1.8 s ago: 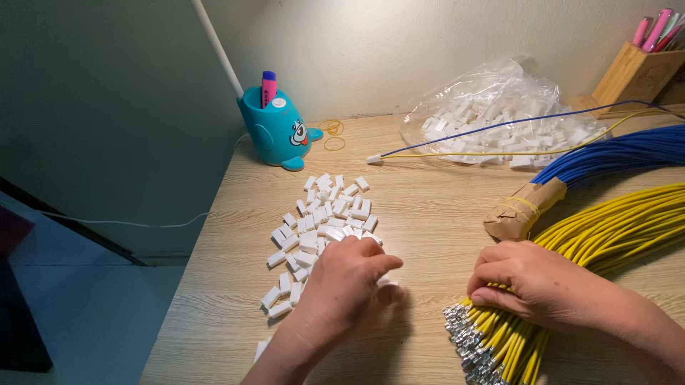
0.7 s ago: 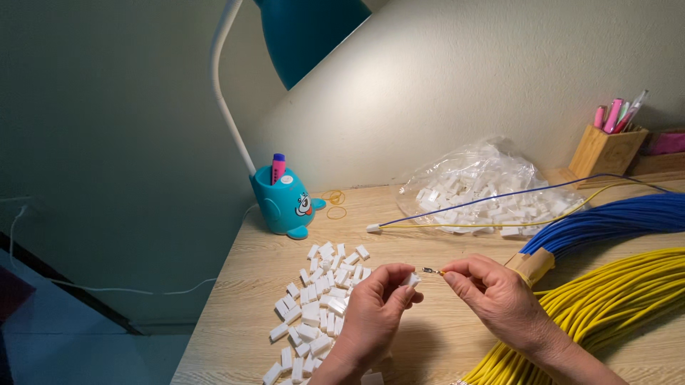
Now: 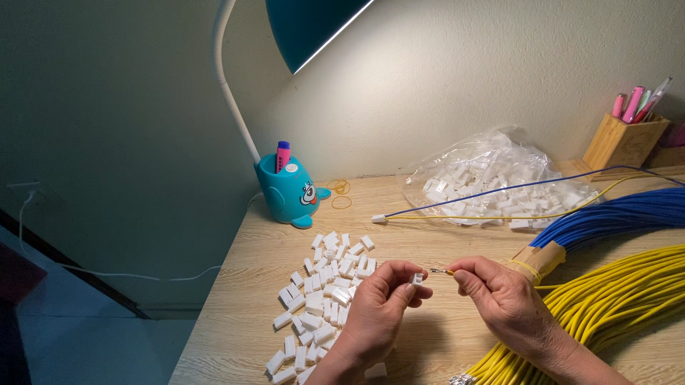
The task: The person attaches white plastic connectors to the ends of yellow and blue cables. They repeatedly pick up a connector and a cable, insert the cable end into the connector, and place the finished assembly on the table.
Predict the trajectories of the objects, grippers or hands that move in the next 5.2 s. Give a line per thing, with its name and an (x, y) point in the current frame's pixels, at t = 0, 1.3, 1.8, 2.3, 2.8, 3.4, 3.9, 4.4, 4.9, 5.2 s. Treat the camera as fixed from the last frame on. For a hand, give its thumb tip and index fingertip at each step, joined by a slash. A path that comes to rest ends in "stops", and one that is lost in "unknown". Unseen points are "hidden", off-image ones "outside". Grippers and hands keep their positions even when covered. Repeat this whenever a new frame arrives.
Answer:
white plastic connector: (417, 279) (416, 281) hidden hidden hidden (420, 290) (420, 293) (416, 289) (419, 291) (422, 292)
yellow cable with metal terminal: (451, 273) (448, 279) (446, 281) (444, 280) (454, 280) (451, 283) (453, 288) stops
left hand: (416, 282)/(421, 275) (414, 286)/(419, 278) (301, 205)/(309, 205) (308, 192)/(305, 193) (315, 215)/(314, 189) (417, 295)/(423, 284) (417, 298)/(424, 282) (419, 296)/(418, 285) (420, 302)/(414, 286) (421, 304)/(419, 282)
right hand: (459, 276)/(449, 272) (453, 282)/(445, 278) (456, 285)/(448, 280) (453, 284)/(445, 279) (456, 284)/(446, 279) (459, 286)/(452, 284) (462, 293)/(455, 289) (459, 289)/(457, 291) (461, 295)/(457, 294) (461, 295)/(459, 296)

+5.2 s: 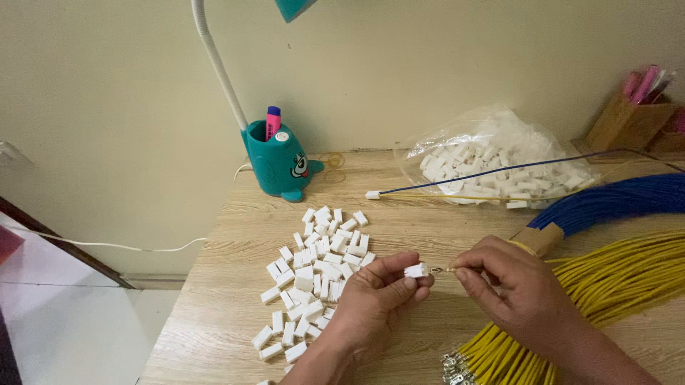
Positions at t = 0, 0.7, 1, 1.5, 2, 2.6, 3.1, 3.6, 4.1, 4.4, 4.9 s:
white plastic connector: (416, 271) (400, 253) (393, 241) (383, 221) (372, 201) (416, 282) (415, 284) (416, 284) (417, 283) (419, 285) (426, 291)
yellow cable with metal terminal: (452, 269) (452, 269) (447, 271) (444, 273) (449, 268) (447, 282) (448, 283) (446, 285) (445, 284) (443, 288) (442, 292)
left hand: (415, 282)/(414, 260) (399, 256)/(404, 242) (297, 169)/(303, 167) (279, 173)/(284, 168) (364, 206)/(373, 199) (422, 293)/(420, 272) (423, 296)/(419, 275) (421, 292)/(421, 272) (419, 289)/(421, 271) (424, 296)/(422, 276) (429, 301)/(428, 283)
right hand: (459, 275)/(457, 275) (460, 272)/(457, 275) (456, 275)/(453, 276) (450, 275)/(446, 276) (457, 273)/(453, 272) (455, 284)/(454, 286) (454, 285)/(453, 286) (452, 286)/(452, 287) (449, 287)/(448, 287) (446, 290)/(448, 288) (441, 293)/(446, 291)

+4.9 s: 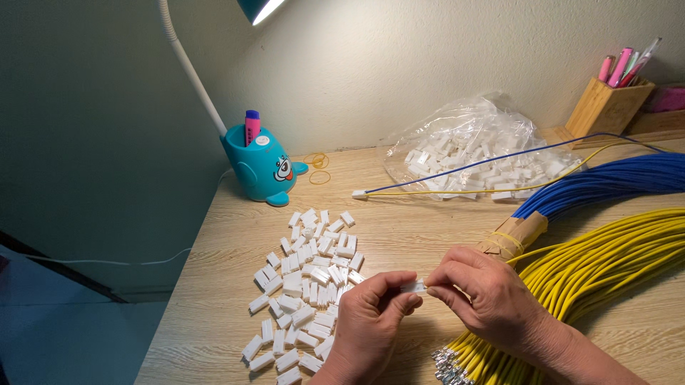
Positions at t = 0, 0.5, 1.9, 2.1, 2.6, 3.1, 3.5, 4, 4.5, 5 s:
white plastic connector: (413, 287) (413, 287) (408, 284) (409, 284) (407, 282) (404, 273) (406, 273) (414, 269) (415, 276) (418, 278)
yellow cable with metal terminal: (428, 287) (427, 287) (425, 286) (426, 287) (425, 286) (443, 271) (445, 271) (452, 271) (442, 281) (441, 283)
blue and yellow cable pair with white connector: (489, 160) (489, 160) (489, 160) (489, 160) (489, 160) (484, 162) (484, 175) (562, 224) (546, 233) (544, 234)
left hand: (417, 297)/(415, 279) (417, 299)/(413, 280) (413, 293)/(411, 272) (411, 291)/(411, 274) (411, 287)/(409, 275) (409, 279)/(406, 267) (400, 269)/(404, 264) (412, 267)/(413, 255) (412, 275)/(421, 260) (414, 274)/(416, 259)
right hand: (428, 288)/(432, 285) (428, 292)/(429, 287) (427, 286)/(431, 290) (427, 288)/(431, 290) (428, 287)/(432, 289) (381, 193)/(375, 182) (388, 196)/(376, 183) (454, 252)/(448, 248) (439, 267)/(434, 263) (435, 273)/(428, 266)

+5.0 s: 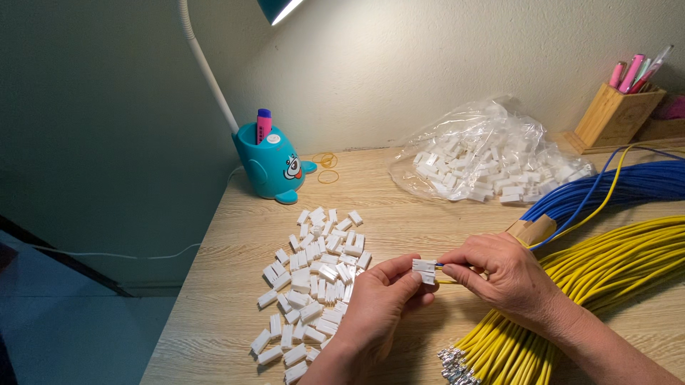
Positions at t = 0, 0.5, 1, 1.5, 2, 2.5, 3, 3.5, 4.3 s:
yellow cable with metal terminal: (449, 282) (448, 283) (457, 278) (462, 276) (470, 276) (450, 278) stops
left hand: (423, 272)/(424, 258) (417, 267)/(425, 261) (412, 264)/(419, 259) (413, 267)/(419, 258) (416, 266)/(418, 258) (412, 268)/(417, 259) (412, 269)/(419, 259) (413, 269)/(420, 259) (414, 275)/(419, 261)
right hand: (443, 272)/(437, 265) (443, 271)/(437, 265) (439, 285)/(435, 261) (440, 282)/(437, 261) (445, 277)/(436, 260) (451, 270)/(441, 260) stops

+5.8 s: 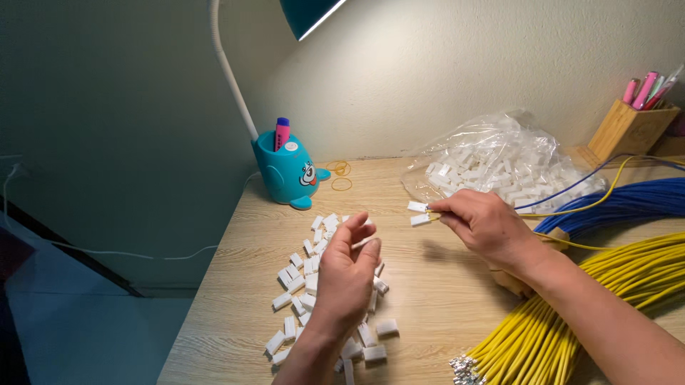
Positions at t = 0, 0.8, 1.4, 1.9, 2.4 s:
white plastic connector: (420, 220) (406, 179) (406, 211) stops
yellow cable with metal terminal: (437, 218) (422, 183) (436, 216) (428, 220) (426, 220)
blue and yellow cable pair with white connector: (546, 199) (540, 183) (525, 197) (517, 202) (516, 202)
left hand: (375, 242)/(368, 215) (402, 180)/(414, 181) (405, 210)/(398, 204) stops
right hand: (440, 216)/(431, 207) (428, 185)/(419, 171) (437, 202)/(434, 201) (429, 211)/(424, 210) (429, 212)/(423, 213)

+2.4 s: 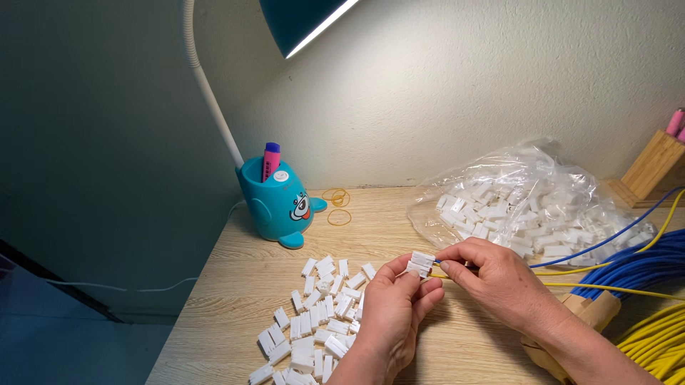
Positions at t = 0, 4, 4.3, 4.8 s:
white plastic connector: (418, 271) (436, 283) (450, 376) outside
yellow cable with metal terminal: (442, 277) (480, 293) (491, 383) outside
blue and yellow cable pair with white connector: (557, 261) (548, 280) (595, 358) (606, 355)
left hand: (418, 269)/(412, 257) (429, 268)/(429, 273) (439, 358)/(438, 354) (427, 380)/(437, 381)
right hand: (445, 265)/(437, 264) (519, 297)/(507, 253) outside/(460, 350) outside/(454, 373)

